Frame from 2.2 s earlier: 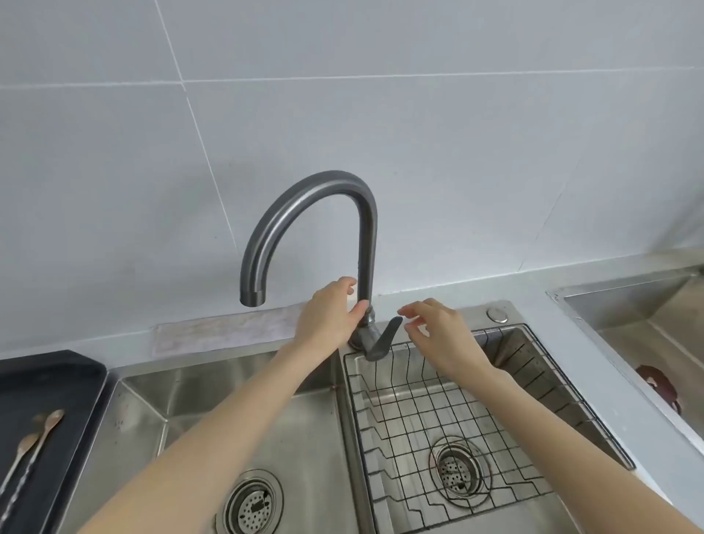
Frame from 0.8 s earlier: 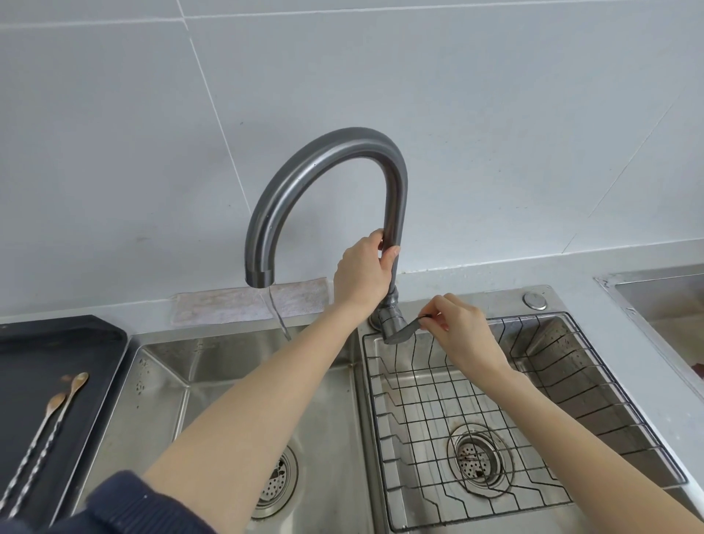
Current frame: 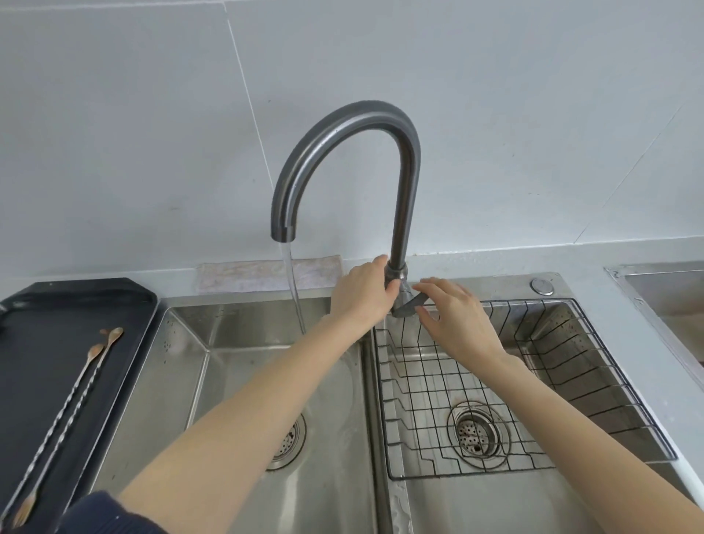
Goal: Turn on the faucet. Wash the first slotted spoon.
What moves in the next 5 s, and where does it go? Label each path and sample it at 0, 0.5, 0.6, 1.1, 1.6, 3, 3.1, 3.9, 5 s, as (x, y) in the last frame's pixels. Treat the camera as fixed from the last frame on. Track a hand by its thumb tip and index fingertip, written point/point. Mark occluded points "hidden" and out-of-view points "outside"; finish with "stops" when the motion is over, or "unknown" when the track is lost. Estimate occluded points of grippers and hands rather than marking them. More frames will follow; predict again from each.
twisted bar spoon with fork end: (72, 420) (72, 420) (72, 420) (72, 420) (72, 420) (67, 414) (72, 407) (230, 381) (263, 392)
left hand: (398, 273)/(389, 256) (346, 376)/(333, 335) (323, 389)/(311, 344) (176, 416)/(172, 368) (56, 413)/(64, 391) (51, 419)/(54, 420) (57, 415)/(61, 416) (218, 416)/(228, 408) (259, 410)/(256, 419)
right hand: (420, 305)/(413, 282) (370, 381)/(371, 332) (350, 398)/(354, 344) (220, 429)/(234, 379) (103, 427)/(117, 418) (57, 406)/(76, 395) (65, 397)/(84, 385) (228, 363)/(219, 357) (293, 308)/(298, 292)

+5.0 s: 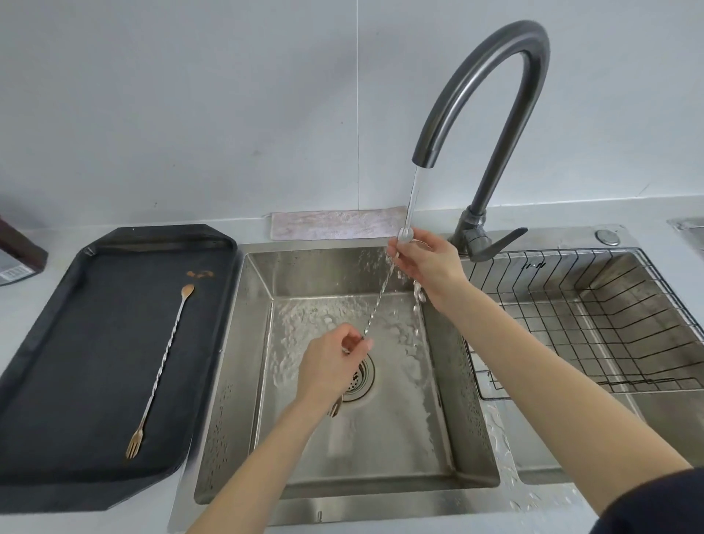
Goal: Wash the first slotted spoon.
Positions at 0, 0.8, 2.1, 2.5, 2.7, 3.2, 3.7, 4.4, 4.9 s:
twisted bar spoon with fork end: (371, 319) (391, 299) (402, 264) (398, 283) (399, 290) (409, 288) (408, 289) (410, 285) (408, 275)
left hand: (369, 335)/(365, 343) (386, 319)/(397, 329) (375, 273)/(387, 278) (385, 257)/(379, 250) (390, 239)/(393, 236) (416, 228)/(420, 230) (420, 220)/(425, 223) (422, 225)/(429, 224) (421, 225)/(434, 230)
right hand: (398, 243)/(402, 229) (406, 223)/(395, 224) (454, 234)/(445, 242) (427, 351)/(422, 340) (415, 363)/(413, 361) (402, 309)/(389, 313) (395, 313)/(391, 315) (398, 310)/(394, 305) (398, 298)/(390, 301)

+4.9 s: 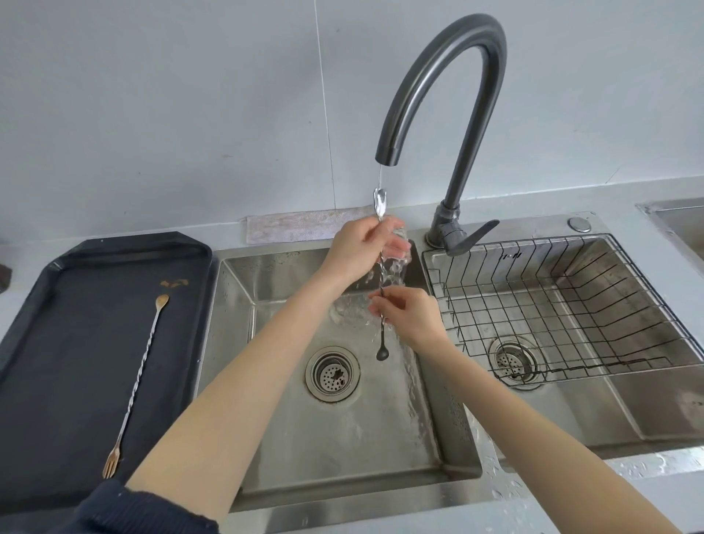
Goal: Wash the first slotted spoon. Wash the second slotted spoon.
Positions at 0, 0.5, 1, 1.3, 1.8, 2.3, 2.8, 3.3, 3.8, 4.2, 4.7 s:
twisted bar spoon with fork end: (382, 274) (375, 232) (383, 264) (370, 272) (357, 309) (351, 346) (356, 363) (356, 363) (355, 369) stops
left hand: (392, 223)/(405, 227) (378, 203)/(396, 214) (392, 232)/(394, 247) (369, 235)/(371, 244) (352, 305)/(354, 299) (346, 341)/(347, 337) (349, 359)/(353, 356) (349, 361)/(354, 359) (320, 351)/(318, 337) (257, 331)/(260, 308) (146, 356)/(146, 342)
right hand: (374, 297)/(368, 300) (371, 241)/(365, 253) (376, 272)/(369, 279) (376, 305)/(371, 307) (355, 324)/(352, 333) (352, 354)/(352, 353) (361, 369)/(354, 371) (364, 363)/(357, 365) (347, 357)/(349, 343) (303, 340)/(307, 321) (206, 340)/(208, 338)

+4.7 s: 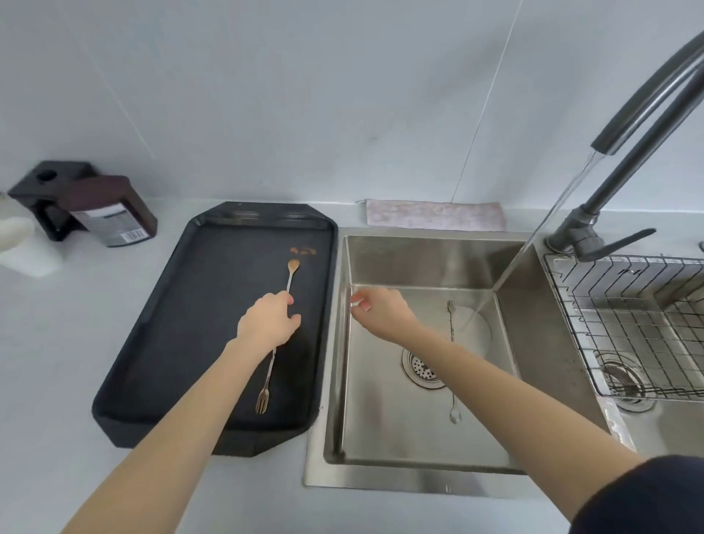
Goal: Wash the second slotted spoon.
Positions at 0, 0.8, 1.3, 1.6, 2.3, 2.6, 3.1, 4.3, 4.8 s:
twisted bar spoon with fork end: (278, 335) (280, 335) (307, 317) (366, 312) (486, 311) (503, 308) (507, 308) (519, 273) (487, 242)
left hand: (296, 311)/(289, 299) (280, 332)/(274, 338) (308, 313)/(307, 314) (365, 311)/(365, 311) (480, 321)/(477, 319) (494, 319)/(488, 318) (506, 317)/(497, 320) (523, 280)/(520, 282) (495, 241)/(505, 234)
right hand: (358, 303)/(352, 303) (287, 324)/(284, 332) (310, 301)/(311, 298) (368, 291)/(367, 287) (500, 276)/(505, 268) (518, 266)/(523, 258) (533, 234)/(533, 227) (534, 227)/(516, 223) (561, 254)/(538, 263)

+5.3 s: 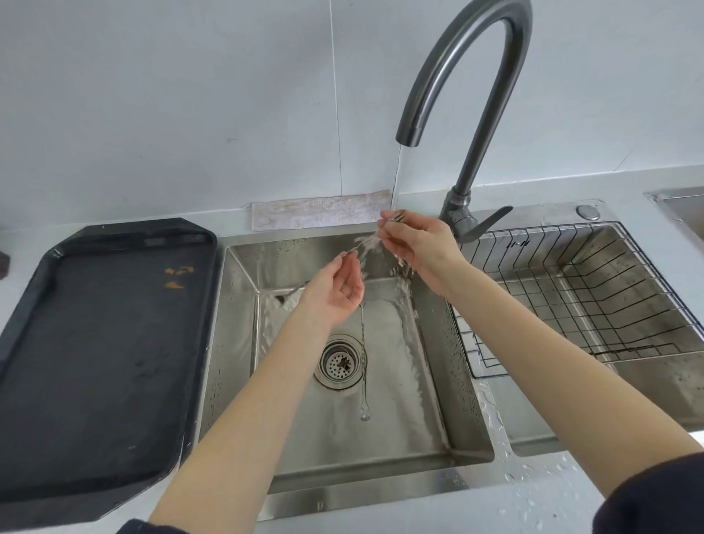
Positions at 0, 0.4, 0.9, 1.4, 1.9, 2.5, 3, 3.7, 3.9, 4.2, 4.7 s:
twisted bar spoon with fork end: (343, 257) (373, 271) (381, 264) (385, 257) (393, 253) (393, 243) (394, 236) (359, 204) (346, 200) (321, 223) (321, 304)
left hand: (346, 257)/(355, 255) (363, 254)/(362, 251) (396, 235)/(397, 239) (399, 219)/(406, 226) (405, 217)/(410, 230) (398, 205)/(411, 213) (399, 192)/(409, 188) (338, 159)/(350, 153) (322, 173)/(330, 171) (286, 199)/(289, 198) (312, 294)/(309, 281)
right hand: (384, 225)/(378, 217) (378, 217)/(369, 220) (390, 209)/(387, 191) (401, 185)/(386, 197) (397, 177)/(388, 177) (413, 210)/(417, 193) (386, 272)/(378, 271) (378, 233)/(373, 234) (379, 219)/(374, 222) (387, 256)/(380, 253) (371, 341)/(361, 339)

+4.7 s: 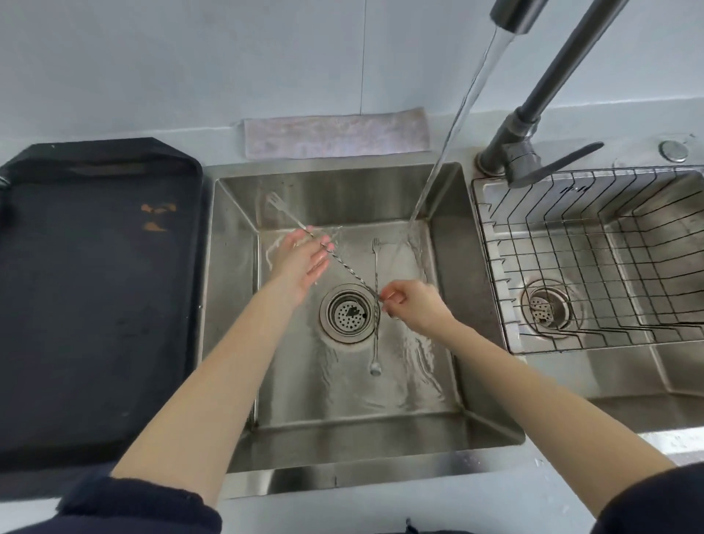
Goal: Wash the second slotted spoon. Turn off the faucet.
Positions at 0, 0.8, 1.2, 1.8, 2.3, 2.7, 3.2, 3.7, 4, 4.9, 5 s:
gray faucet lever handle: (559, 164) (559, 164) (559, 164) (559, 164) (559, 164) (559, 164) (559, 164) (552, 168) (553, 168) (572, 160) (574, 163)
twisted bar spoon with fork end: (332, 254) (342, 316) (339, 315) (341, 323) stops
left hand: (323, 245)/(319, 228) (338, 316)/(337, 304) (335, 318)/(336, 308) (341, 300)/(339, 289) (382, 272)/(377, 253) (465, 239)/(452, 226) (563, 129)/(540, 120) (603, 53)/(564, 33) (601, 31)/(565, 32) (585, 60)/(558, 46) (568, 80)/(545, 68)
right hand: (390, 301)/(378, 297) (364, 358)/(359, 356) (361, 355)/(355, 355) (376, 328)/(377, 309) (427, 300)/(428, 274) (520, 255)/(511, 241) (608, 158)/(605, 136) (591, 140)/(584, 142) (585, 139)/(580, 144) (604, 131)/(588, 114) (601, 135)/(585, 112)

